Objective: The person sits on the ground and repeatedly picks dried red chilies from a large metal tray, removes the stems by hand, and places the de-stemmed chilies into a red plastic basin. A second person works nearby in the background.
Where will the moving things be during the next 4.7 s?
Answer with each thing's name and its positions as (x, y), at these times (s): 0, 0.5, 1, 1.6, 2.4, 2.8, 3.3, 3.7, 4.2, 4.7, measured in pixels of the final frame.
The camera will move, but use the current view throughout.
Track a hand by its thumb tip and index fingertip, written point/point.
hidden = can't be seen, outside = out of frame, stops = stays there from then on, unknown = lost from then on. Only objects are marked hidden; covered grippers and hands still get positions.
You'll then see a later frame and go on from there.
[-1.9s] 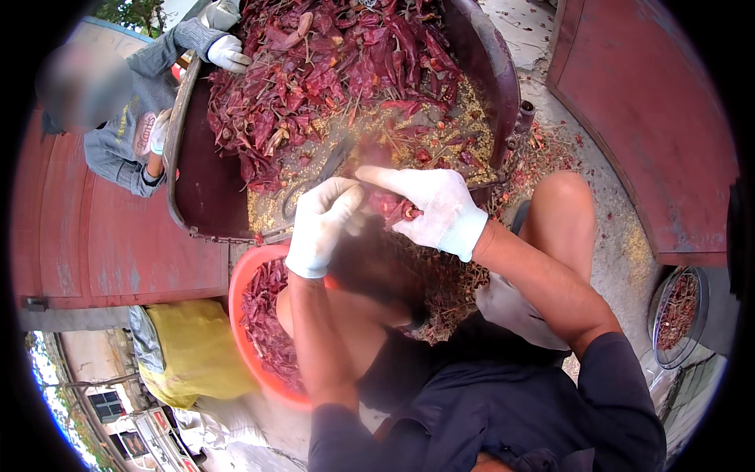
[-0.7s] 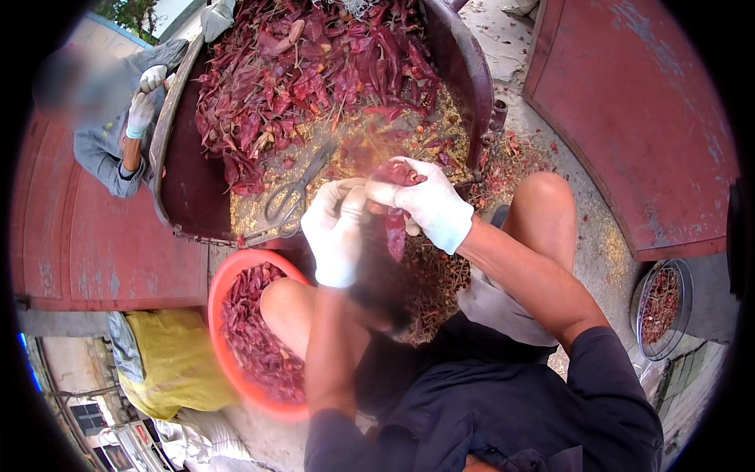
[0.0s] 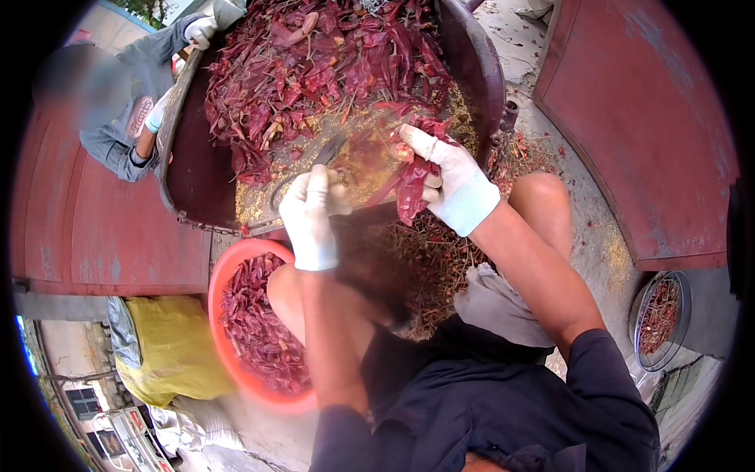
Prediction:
bunch of dried red chilies: (415, 175) (190, 284) hidden hidden hidden hidden hidden hidden hidden hidden
bunch of dried red chilies: hidden hidden hidden hidden (399, 100) (375, 139) (362, 147) (392, 155) (401, 176) (398, 202)
left hand: (318, 168)/(332, 177) (403, 172)/(406, 172) (407, 196)/(405, 195) (402, 202)/(399, 196) (360, 150)/(356, 138) (389, 164)/(358, 126) (326, 157)/(355, 170) (348, 169)/(350, 160) (363, 185)/(355, 172) (380, 205)/(379, 187)
right hand: (409, 132)/(407, 132) (204, 309)/(193, 241) (339, 143)/(325, 128) (390, 94)/(407, 80) (400, 81)/(394, 68) (388, 115)/(393, 105) (385, 159)/(386, 100) (385, 160)/(390, 150) (383, 185)/(381, 179) (386, 212)/(377, 180)

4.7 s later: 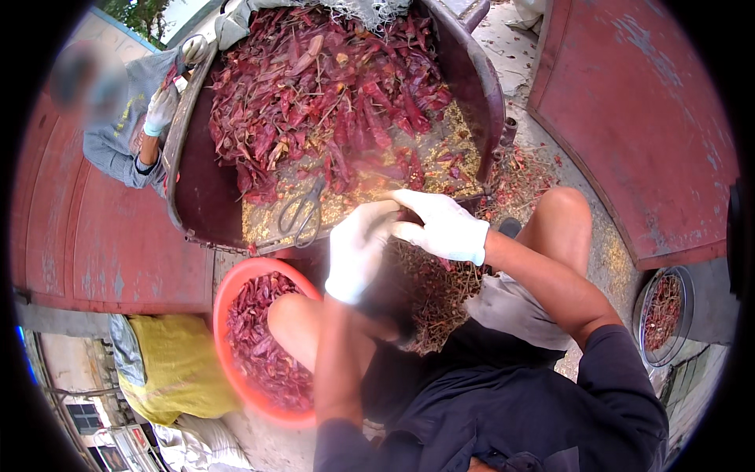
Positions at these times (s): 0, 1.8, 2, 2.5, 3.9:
bunch of dried red chilies: (407, 217) (417, 201) (423, 205) (442, 192) (435, 209)
left hand: (389, 220)/(387, 204) (386, 203)/(388, 209) (387, 207)/(390, 214) (384, 210)/(381, 208) (393, 167)/(384, 170)
right hand: (396, 227)/(386, 196) (404, 200)/(398, 180) (401, 208)/(397, 196) (406, 191)/(415, 187) (411, 174)/(411, 181)

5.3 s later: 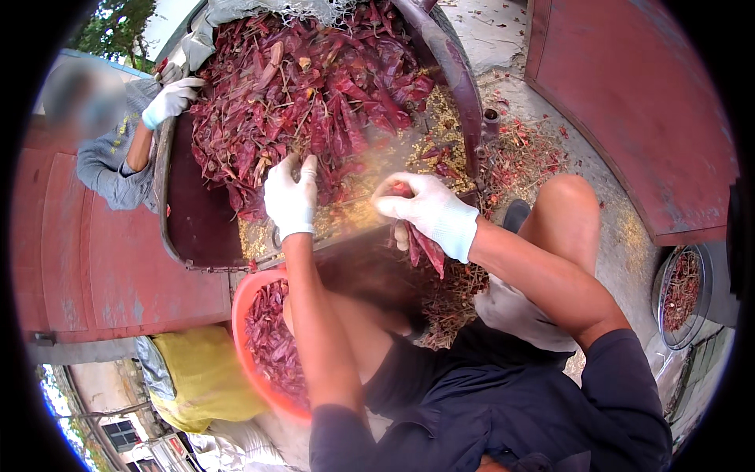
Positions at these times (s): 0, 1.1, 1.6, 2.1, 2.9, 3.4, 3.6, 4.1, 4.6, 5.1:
bunch of dried red chilies: (420, 230) (405, 221) (393, 209) (412, 233) (398, 217) (414, 183) (412, 212) (399, 215) (392, 226) (393, 208)
left hand: (312, 158)/(299, 159) (356, 189)/(356, 184) (368, 217)/(360, 201) (370, 216)/(364, 213) (377, 227)/(371, 217) (370, 226)/(380, 246) (302, 194)/(299, 193) (288, 178)/(290, 179) (338, 210)/(338, 200) (364, 220)/(352, 217)
right hand: (378, 204)/(378, 204) (366, 188)/(361, 179) (380, 212)/(382, 204) (378, 220)/(378, 217) (389, 218)/(393, 211) (384, 174)/(391, 169) (365, 182)/(379, 194) (356, 200)/(358, 188) (351, 208)/(350, 206) (365, 207)/(366, 205)

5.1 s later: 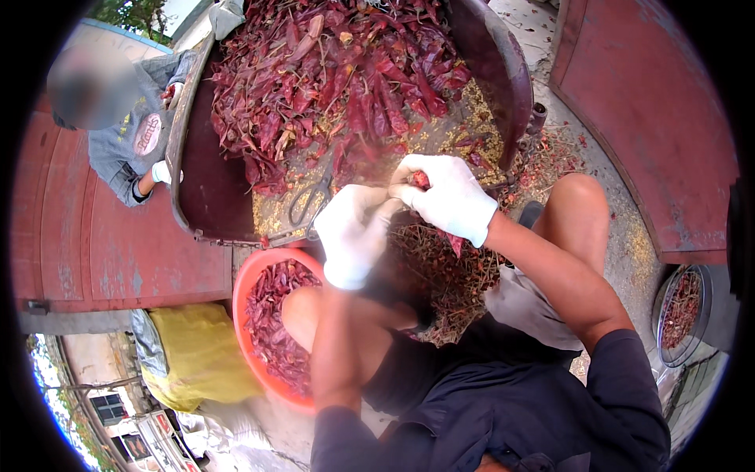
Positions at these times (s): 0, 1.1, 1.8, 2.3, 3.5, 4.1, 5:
bunch of dried red chilies: (425, 191) (434, 221) (439, 215) (435, 208) (435, 225) (438, 221) (421, 235)
dark metal scissors: (317, 191) (317, 191) (317, 191) (323, 202) (391, 245) (320, 212) (307, 212)
left hand: (393, 201)/(382, 197) (385, 194)/(389, 202) (336, 194)/(331, 182) (329, 235)/(307, 213) (386, 231)/(375, 204) (328, 211)/(311, 207) (342, 159)/(331, 156)
right hand: (397, 187)/(397, 186) (398, 185)/(398, 188) (397, 177)/(397, 180) (402, 179)/(400, 176) (399, 203)/(396, 202) (391, 189)/(401, 194) (376, 213)/(377, 215)

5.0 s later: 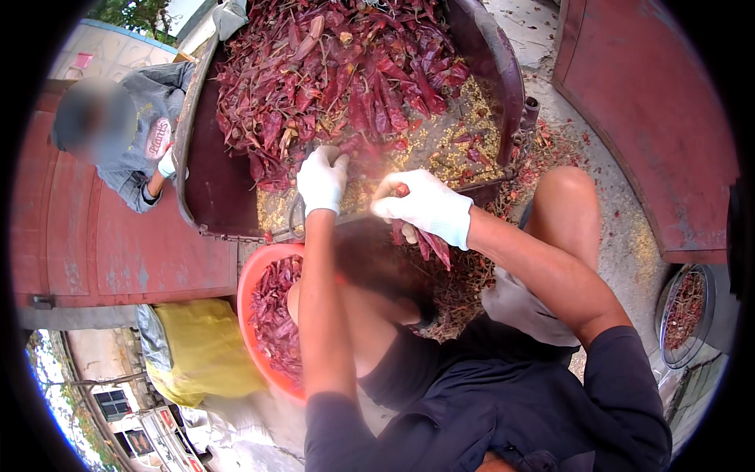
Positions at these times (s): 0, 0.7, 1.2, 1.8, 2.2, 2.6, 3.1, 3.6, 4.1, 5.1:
bunch of dried red chilies: (420, 230) (421, 215) (425, 225) (407, 214) (400, 207) (404, 208) (402, 221) (400, 204) (418, 171) (397, 191)
left hand: (345, 155)/(334, 152) (380, 201)/(373, 189) (376, 201)/(371, 178) (378, 202)/(383, 202) (338, 196)/(353, 196) (375, 206)/(375, 194) (341, 177)/(331, 177) (364, 183)/(367, 187) (381, 193)/(380, 189) (367, 185)/(363, 182)
right hand: (376, 208)/(378, 210) (374, 178)/(376, 172) (386, 200)/(385, 201) (396, 216)/(396, 208) (386, 217)/(384, 202) (392, 217)/(392, 203) (395, 230)/(392, 221) (387, 212)/(377, 180) (407, 181)/(409, 165) (394, 193)/(377, 152)

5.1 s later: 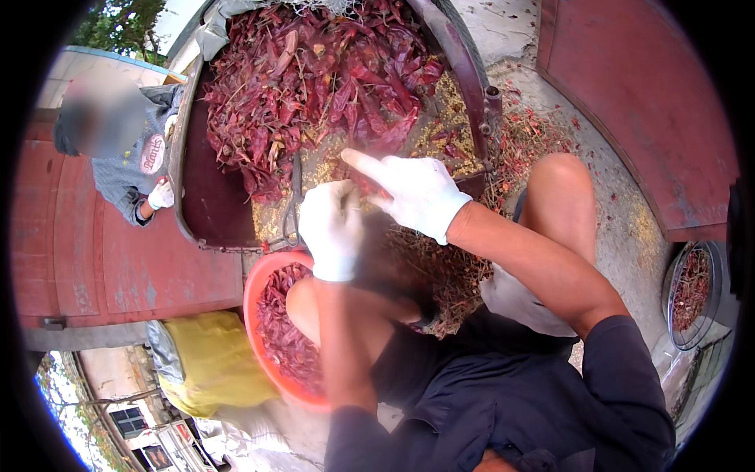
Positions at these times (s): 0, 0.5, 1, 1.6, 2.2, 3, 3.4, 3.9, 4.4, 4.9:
bunch of dried red chilies: (377, 194) (384, 209) (413, 195) (405, 208) (396, 198) (410, 226) (408, 229) (409, 241) (413, 202) (409, 212)
left hand: (349, 189)/(345, 187) (368, 200)/(368, 192) (321, 189)/(330, 179) (352, 191)/(349, 183) (377, 202)/(364, 194) (344, 193)/(358, 196) (353, 197)/(358, 199) (342, 157)/(340, 162) (327, 153)/(322, 155) (384, 206)/(380, 198)
right hand: (375, 195)/(354, 157) (390, 200)/(389, 190) (374, 191)/(376, 179) (367, 198)/(367, 190) (380, 205)/(383, 189) (374, 212)/(367, 208) (376, 217)/(374, 209) (370, 243)/(370, 237) (374, 180)/(374, 169) (366, 197)/(379, 177)

